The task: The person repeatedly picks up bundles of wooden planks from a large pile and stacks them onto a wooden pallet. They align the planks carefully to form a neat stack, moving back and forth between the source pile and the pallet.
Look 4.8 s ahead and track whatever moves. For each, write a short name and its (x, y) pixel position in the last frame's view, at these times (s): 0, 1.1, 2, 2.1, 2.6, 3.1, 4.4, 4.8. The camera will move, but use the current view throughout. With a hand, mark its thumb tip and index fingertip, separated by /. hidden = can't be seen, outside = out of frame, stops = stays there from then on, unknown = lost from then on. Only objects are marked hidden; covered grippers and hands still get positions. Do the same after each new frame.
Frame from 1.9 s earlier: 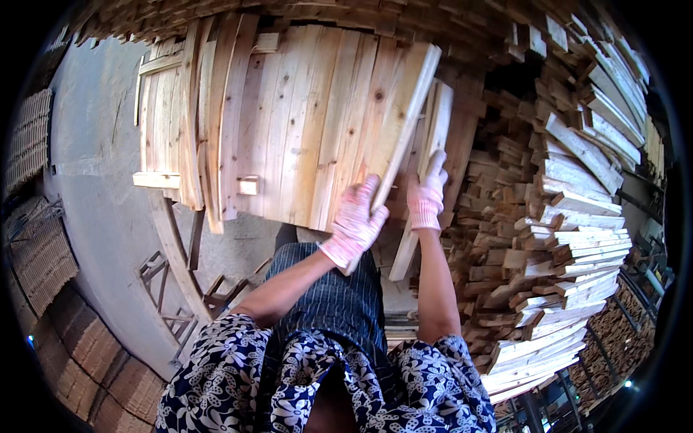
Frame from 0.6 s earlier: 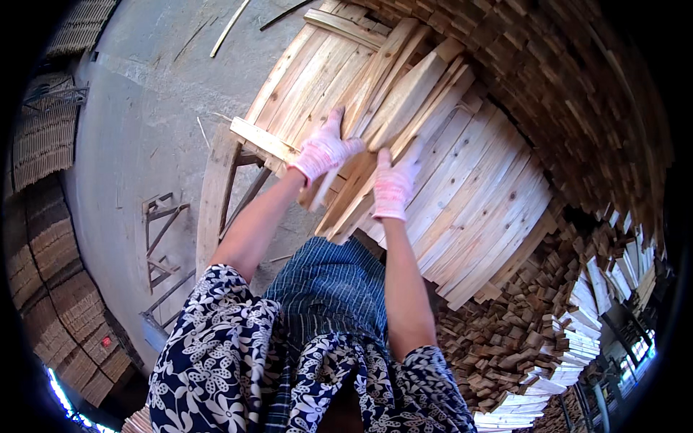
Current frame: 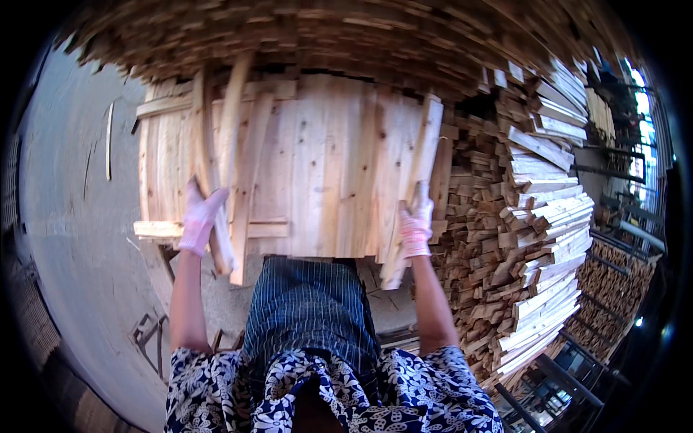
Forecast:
small bunch of narrow planks: (214, 168) (380, 199) (435, 180) (441, 184) (433, 177) (433, 177) hidden hidden
pair of tan wooden planks: (249, 179) (249, 179) (230, 174) (254, 167) (410, 199) (434, 184) (451, 197) (451, 197)
left hand: (223, 192)/(200, 178) (349, 232)/(344, 224) (243, 229)/(214, 215) (246, 222)/(222, 208) (411, 255)/(390, 229) (388, 208)/(383, 177) (464, 202)/(462, 155) (511, 153)/(497, 146)
right hand: (399, 202)/(420, 180) (378, 183)/(393, 164) (436, 172)/(448, 167) (433, 175)/(445, 167) (403, 194)/(418, 174) (434, 166)/(442, 155) (513, 178)/(489, 154) (502, 167)/(483, 151)

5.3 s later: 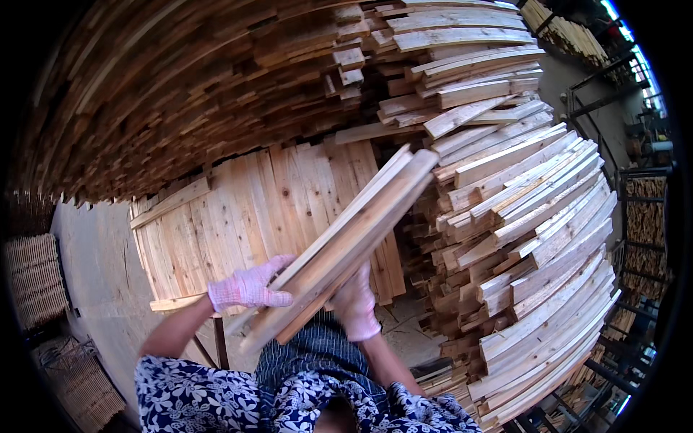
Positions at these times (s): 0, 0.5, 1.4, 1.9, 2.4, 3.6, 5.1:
bundle of wooden planks: (341, 244) (223, 270) (175, 266) (169, 270) stops
long whitish plank: hidden hidden (160, 266) (156, 291) stops
brownish wooden slat: hidden hidden hidden (304, 239) (310, 235) (284, 170) (268, 172)
light wooden slat: (377, 132) (377, 132) (377, 132) (377, 132) (390, 149) (207, 254) (316, 317)
left hand: (297, 298)/(293, 251) (249, 312)/(234, 279) (180, 280)/(165, 269) (292, 221)/(293, 204) (361, 160)/(365, 151) (219, 258)/(193, 246) (295, 307)/(313, 303)
right hand: (342, 270)/(336, 247) (242, 285)/(273, 254) (216, 260)/(219, 233) (323, 252)/(307, 235) (321, 254)/(317, 246) (309, 166)/(285, 163) (310, 172)/(292, 152)

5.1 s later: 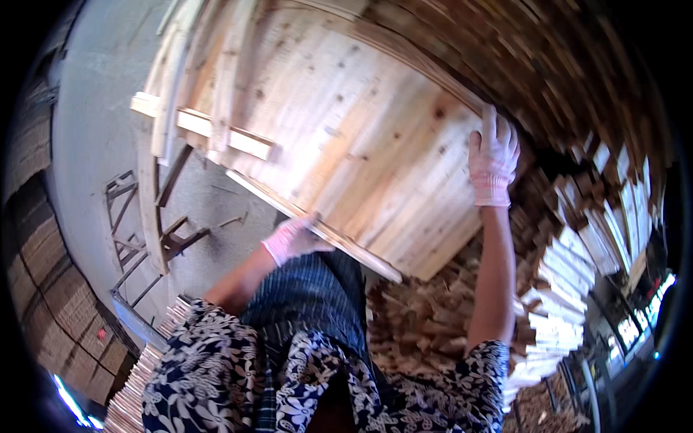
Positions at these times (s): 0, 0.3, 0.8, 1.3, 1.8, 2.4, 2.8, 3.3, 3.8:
bundle of wooden planks: (231, 70) (231, 70) (231, 70) (231, 70) (231, 70) (231, 70) (231, 70) (231, 70) (224, 33)
long whitish plank: (171, 76) (171, 76) (171, 76) (171, 76) (171, 76) (171, 76) (176, 39) (144, 14) (153, 7)
brownish wooden slat: (444, 81) (441, 70) (449, 76) (463, 92) stops
light wooden slat: (316, 227) (319, 232) (323, 232) (328, 237) (372, 207) (350, 194) (374, 214) stops
left hand: (315, 212)/(330, 217) (317, 228)/(326, 230) (324, 229)/(334, 230) (332, 236)/(342, 233) (342, 243)/(344, 218) (269, 155)/(287, 133) (214, 71)/(204, 41) (194, 38)/(191, 16) (194, 42)/(196, 20)
right hand: (475, 133)/(493, 107) (441, 87)/(432, 58) (452, 94)/(442, 66) (423, 134)/(416, 113) (395, 235)/(373, 215) (380, 229)/(359, 212) (312, 145)/(314, 124) outside outside

